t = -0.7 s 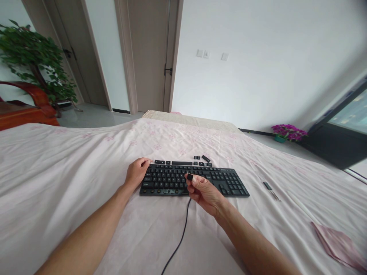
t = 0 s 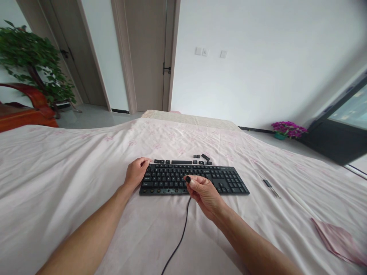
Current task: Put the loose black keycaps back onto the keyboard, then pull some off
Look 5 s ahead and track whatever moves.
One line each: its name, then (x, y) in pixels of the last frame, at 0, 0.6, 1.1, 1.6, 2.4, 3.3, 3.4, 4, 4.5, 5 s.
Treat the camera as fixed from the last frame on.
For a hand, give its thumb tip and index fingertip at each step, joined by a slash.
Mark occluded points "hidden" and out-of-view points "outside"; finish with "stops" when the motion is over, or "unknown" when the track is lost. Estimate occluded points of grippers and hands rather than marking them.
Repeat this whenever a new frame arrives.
small black keycap: (195, 156) (195, 156) (195, 156) (195, 156) (195, 156) (195, 156) (195, 156) (193, 156) (187, 152) (188, 163)
right hand: (189, 182)/(186, 180) (190, 178)/(189, 176) (193, 185)/(190, 184) (193, 186)/(191, 188) (197, 192)/(189, 192) (201, 156)/(199, 156) (199, 155)/(198, 155) (195, 155)/(194, 158) (189, 153)/(186, 152) (188, 164)/(185, 164)

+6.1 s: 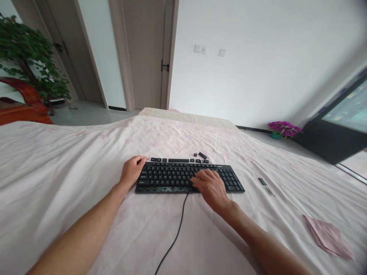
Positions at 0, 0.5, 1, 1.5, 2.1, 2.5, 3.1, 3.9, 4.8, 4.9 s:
right hand: (194, 184)/(191, 182) (193, 184)/(190, 182) (192, 184)/(190, 182) (192, 184)/(190, 183) (193, 184)/(189, 181) (193, 184)/(190, 182) (199, 190)/(190, 180) (205, 156)/(201, 155) (196, 154)/(195, 154) (193, 153)/(193, 152)

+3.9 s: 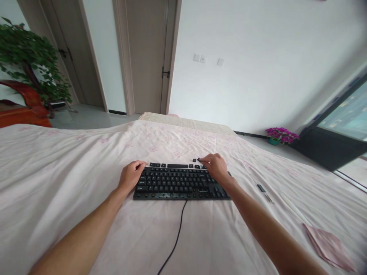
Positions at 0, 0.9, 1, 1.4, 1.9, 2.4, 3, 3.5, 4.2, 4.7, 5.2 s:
small black keycap: (194, 160) (194, 159) (191, 158) (190, 164) (187, 171) (192, 173) (202, 185) (196, 188) stops
right hand: (203, 161)/(200, 160) (194, 160)/(193, 159) (192, 158)/(191, 157) (192, 166)/(190, 166) (190, 174)/(187, 173) (193, 176)/(192, 175) (203, 187)/(201, 184) (198, 189)/(196, 188) (197, 189)/(197, 194) stops

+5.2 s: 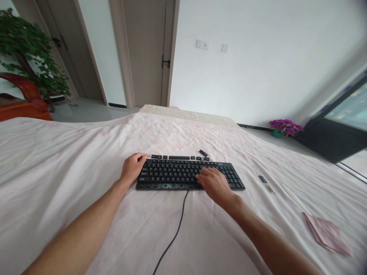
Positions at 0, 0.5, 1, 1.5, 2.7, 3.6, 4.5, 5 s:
wide black keycap: (203, 153) (203, 153) (203, 153) (203, 153) (203, 153) (193, 175) (177, 170) (175, 169)
left hand: (146, 157)/(149, 157) (146, 157)/(149, 157) (146, 157)/(149, 157) (146, 157)/(149, 157) (146, 157)/(149, 157) (180, 174)/(181, 159) (177, 171)/(176, 168) (176, 171)/(176, 167)
right hand: (200, 180)/(200, 183) (199, 181)/(199, 184) (198, 181)/(199, 185) (201, 182)/(196, 182) (205, 152)/(206, 153) (197, 176)/(195, 176) (220, 183)/(210, 183) (216, 183)/(206, 182)

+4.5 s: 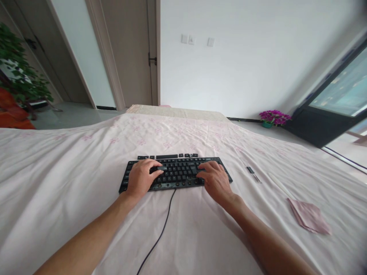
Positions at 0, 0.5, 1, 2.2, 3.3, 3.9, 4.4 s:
wide black keycap: (162, 169) (160, 168) (174, 170) (176, 180) (196, 174) stops
left hand: (162, 170)/(161, 167) (161, 170)/(161, 166) (171, 173)/(169, 168) (174, 174)/(173, 176) (131, 157)/(134, 157) stops
right hand: (206, 178)/(197, 179) (202, 179)/(192, 179) (183, 178)/(179, 170) (178, 176)/(177, 183) (199, 175)/(195, 174) (196, 176)/(193, 176) (195, 176)/(194, 179)

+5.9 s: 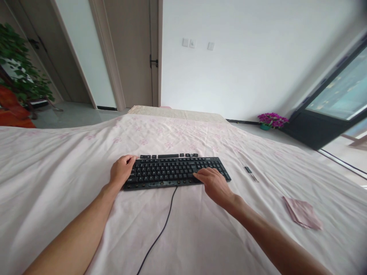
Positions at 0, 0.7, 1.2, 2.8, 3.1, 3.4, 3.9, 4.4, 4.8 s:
left hand: (135, 157)/(137, 158) (134, 158)/(137, 157) (134, 157)/(137, 157) (130, 154)/(131, 152) (131, 156)/(132, 152) (139, 154)/(141, 152) (146, 156)/(147, 155) (146, 154)/(146, 153) (147, 151)/(147, 149)
right hand: (207, 178)/(195, 176) (199, 181)/(189, 177) (206, 177)/(192, 172) (165, 154)/(162, 153) (190, 147)/(189, 142) (199, 149)/(197, 148) (173, 153)/(171, 150) (170, 151)/(169, 150) (178, 148)/(177, 148)

